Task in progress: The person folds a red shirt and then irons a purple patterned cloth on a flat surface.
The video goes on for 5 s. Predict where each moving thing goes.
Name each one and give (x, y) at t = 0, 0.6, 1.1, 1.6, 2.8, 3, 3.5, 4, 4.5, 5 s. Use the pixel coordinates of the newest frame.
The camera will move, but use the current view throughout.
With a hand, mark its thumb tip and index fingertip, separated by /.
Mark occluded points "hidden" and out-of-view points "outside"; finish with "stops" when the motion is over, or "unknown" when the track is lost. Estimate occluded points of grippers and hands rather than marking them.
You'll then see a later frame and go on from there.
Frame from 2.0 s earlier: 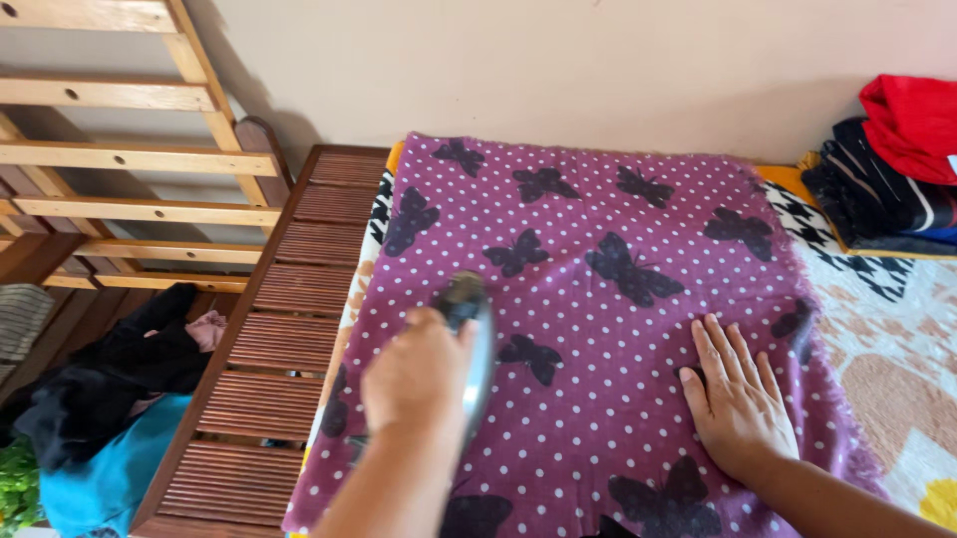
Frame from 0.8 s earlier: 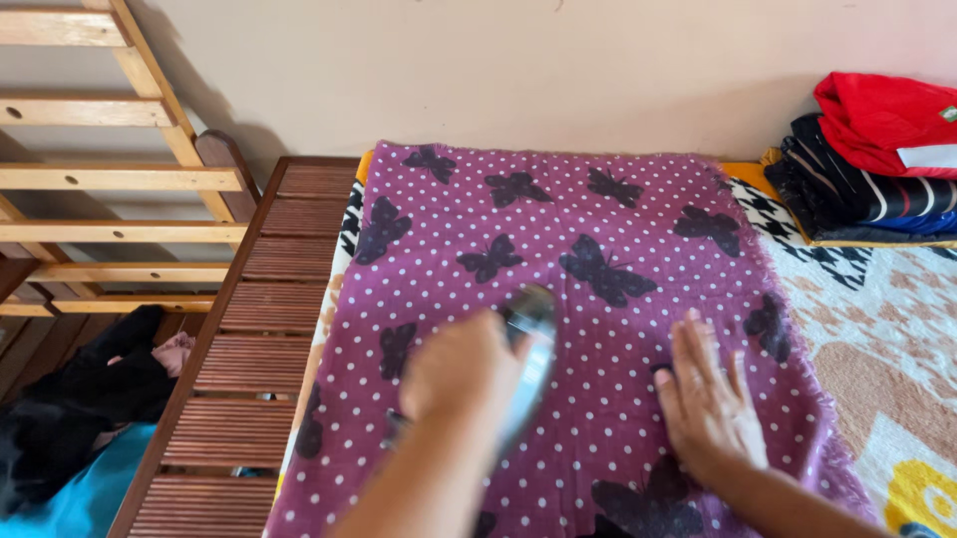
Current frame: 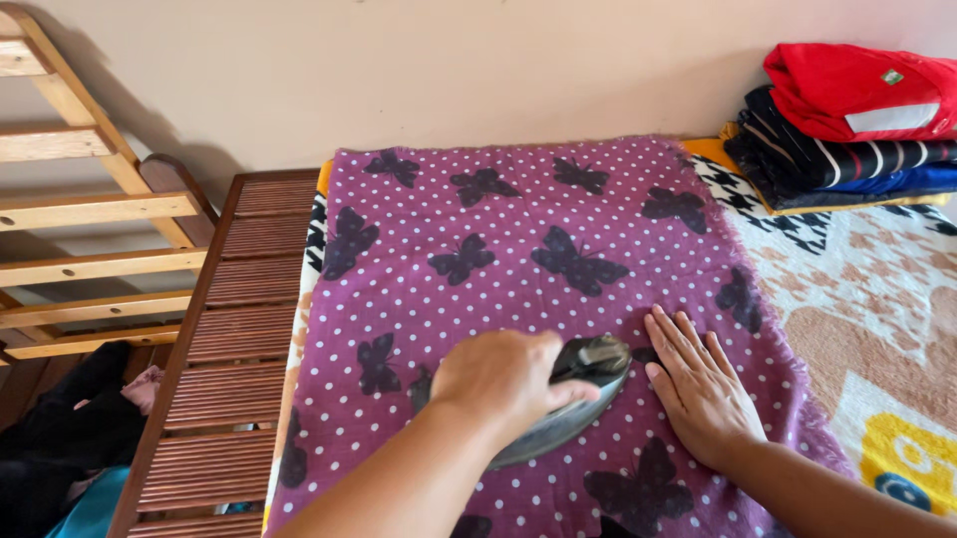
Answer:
silver and black clothes iron: (556, 407) (561, 404) (507, 307) (661, 440) (825, 439) (820, 436) (672, 334) (750, 348) (751, 273) (753, 224)
left hand: (586, 379)/(527, 356) (596, 385)/(543, 357) (543, 276)/(500, 276) (712, 450)/(646, 416) (911, 473)/(836, 424) (891, 466)/(819, 420) (725, 327)/(665, 311) (816, 343)/(756, 321) (809, 259)/(752, 244) (803, 216)/(753, 210)
right hand: (651, 368)/(652, 314) (656, 374)/(656, 316) (662, 367)/(656, 312) (709, 332)/(696, 284) (733, 295)/(707, 279) (741, 283)/(714, 281) (799, 358)/(837, 329) (838, 382)/(885, 349) (835, 383)/(870, 345) (834, 382)/(866, 345)

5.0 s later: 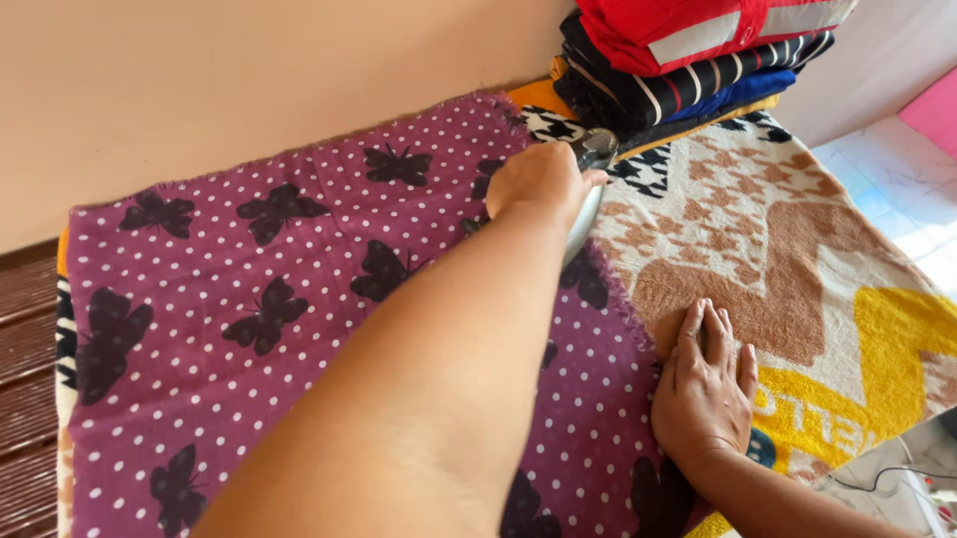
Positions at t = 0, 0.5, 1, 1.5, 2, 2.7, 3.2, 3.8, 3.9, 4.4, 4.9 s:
silver and black clothes iron: (568, 202) (565, 294) (557, 370) (420, 294) (403, 266) (342, 311) (350, 428) (278, 417) (249, 439) (202, 331) (123, 345)
left hand: (613, 186)/(566, 184) (612, 275)/(553, 260) (612, 351)/(551, 328) (457, 253)/(416, 256) (428, 227)/(385, 228) (362, 270)/(315, 271) (371, 387)/(318, 383) (265, 361)/(231, 382) (234, 382)/(199, 406) (174, 299)/(167, 314) (77, 296)/(68, 309)
right hand: (675, 354)/(699, 306) (680, 357)/(700, 309) (678, 356)/(697, 310) (630, 328)/(644, 261) (557, 342)/(575, 290) (555, 343)/(572, 287) (460, 389)/(467, 315) (438, 457)/(462, 324) (434, 455)/(444, 321) (375, 510)/(363, 348) (376, 505)/(361, 350)

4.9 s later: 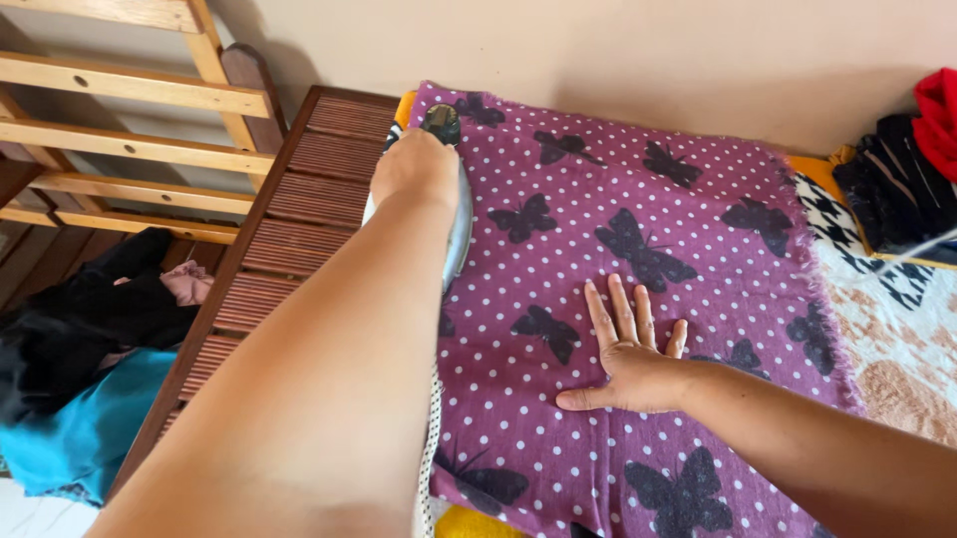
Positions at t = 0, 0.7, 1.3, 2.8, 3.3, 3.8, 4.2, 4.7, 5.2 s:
silver and black clothes iron: (443, 197) (415, 244) (460, 189) (563, 167) (593, 206) (641, 270) (669, 199) (682, 208) (793, 272)
left hand: (447, 148)/(423, 156) (414, 198)/(386, 214) (456, 143)/(442, 154) (578, 109)/(551, 121) (608, 154)/(575, 166) (663, 205)/(623, 209) (704, 150)/(662, 150) (724, 180)/(677, 162) (847, 252)/(789, 233)
right hand: (562, 411)/(591, 288) (555, 365)/(587, 258) (556, 364)/(577, 246) (673, 312)/(695, 254) (684, 322)/(692, 264) (780, 325)/(803, 279) (790, 334)/(814, 284) (804, 341)/(825, 292) (840, 363)/(881, 320)

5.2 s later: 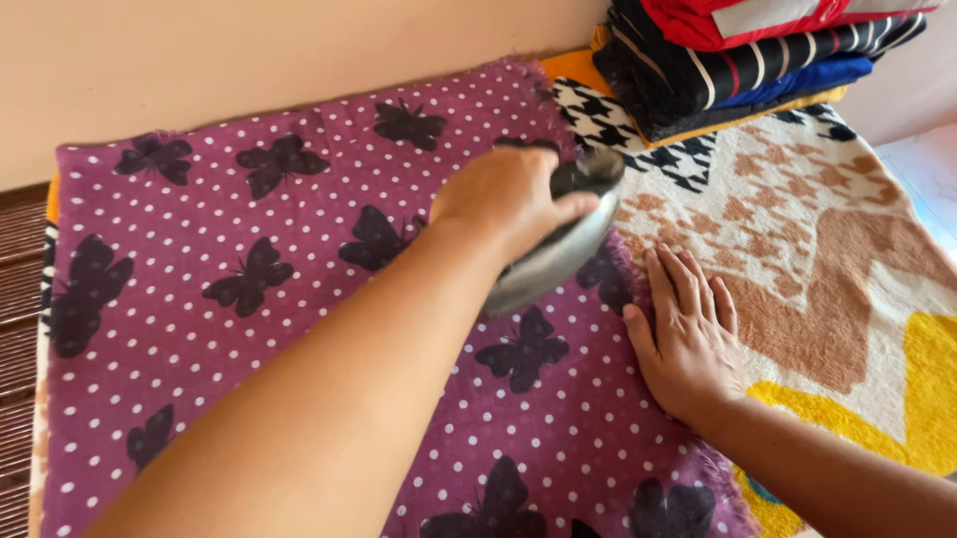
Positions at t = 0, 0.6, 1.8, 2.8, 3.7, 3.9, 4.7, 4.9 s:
silver and black clothes iron: (550, 236) (598, 232) (284, 323) outside outside outside outside outside
left hand: (585, 202)/(539, 191) (649, 197)/(593, 180) (297, 271)/(257, 283) (299, 509)/(264, 496) outside outside outside outside/(376, 530)
right hand: (629, 312)/(655, 250) (624, 306)/(653, 282) (607, 334)/(615, 278) (491, 413)/(498, 336) (457, 474)/(430, 408) (517, 426)/(500, 359) (592, 353)/(579, 270) (604, 358)/(581, 276)

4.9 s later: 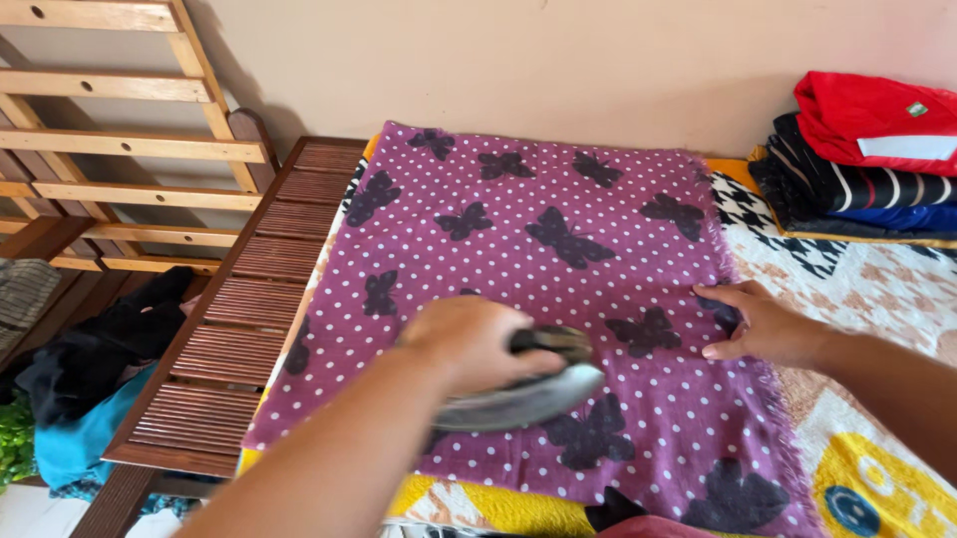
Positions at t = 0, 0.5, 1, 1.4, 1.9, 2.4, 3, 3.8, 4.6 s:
silver and black clothes iron: (511, 384) (685, 424) (741, 432) (593, 355) (736, 395) (660, 316) (674, 281) (696, 273) (624, 287)
left hand: (560, 374)/(526, 357) (752, 446)/(688, 400) (830, 461)/(749, 418) (662, 353)/(608, 336) (809, 417)/(741, 377) (715, 317)/(664, 287) (728, 273)/(679, 253) (761, 266)/(701, 253) (676, 275)/(626, 268)
right hand: (701, 355)/(695, 292) (725, 351)/(698, 298) (724, 337)/(715, 304) (729, 322)/(722, 295) (740, 311)/(730, 301) (775, 367)/(806, 327) (766, 356)/(771, 336) stops

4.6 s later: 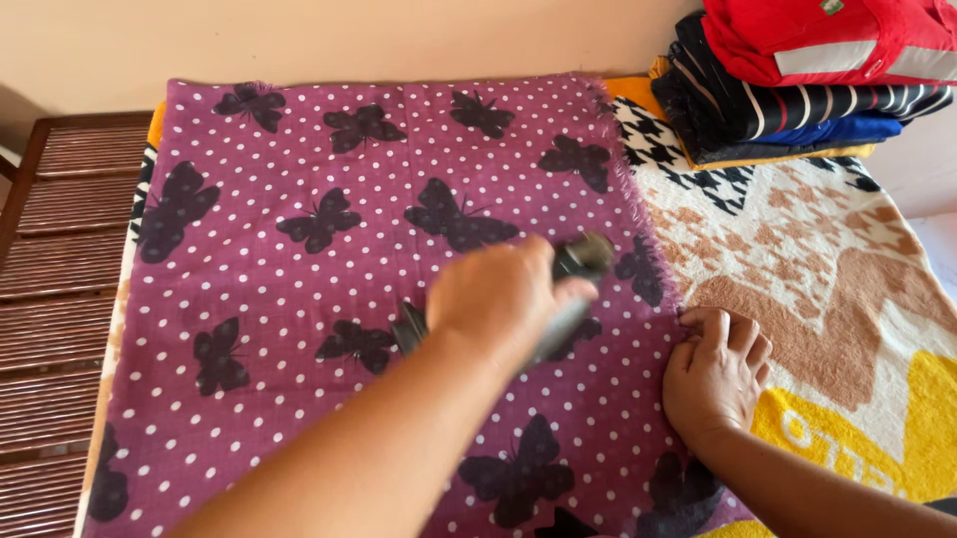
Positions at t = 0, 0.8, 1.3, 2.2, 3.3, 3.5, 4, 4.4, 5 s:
silver and black clothes iron: (526, 308) (387, 305) (284, 417) (250, 177) (309, 155) (342, 201) (362, 175) (418, 161) (501, 153)
left hand: (586, 290)/(527, 278) (419, 265)/(367, 273) (293, 356)/(239, 375) (191, 110)/(215, 128) (269, 87)/(273, 101) (318, 131)/(302, 147) (353, 107)/(331, 128) (443, 120)/(400, 126) (538, 126)/(498, 112)
right hand: (686, 345)/(690, 322) (555, 327)/(573, 268) (549, 332)/(565, 274) (458, 335)/(459, 258) (512, 266)/(504, 214) (514, 270)/(506, 217) (526, 267)/(518, 215) (577, 256)/(584, 204) (617, 259)/(645, 214)

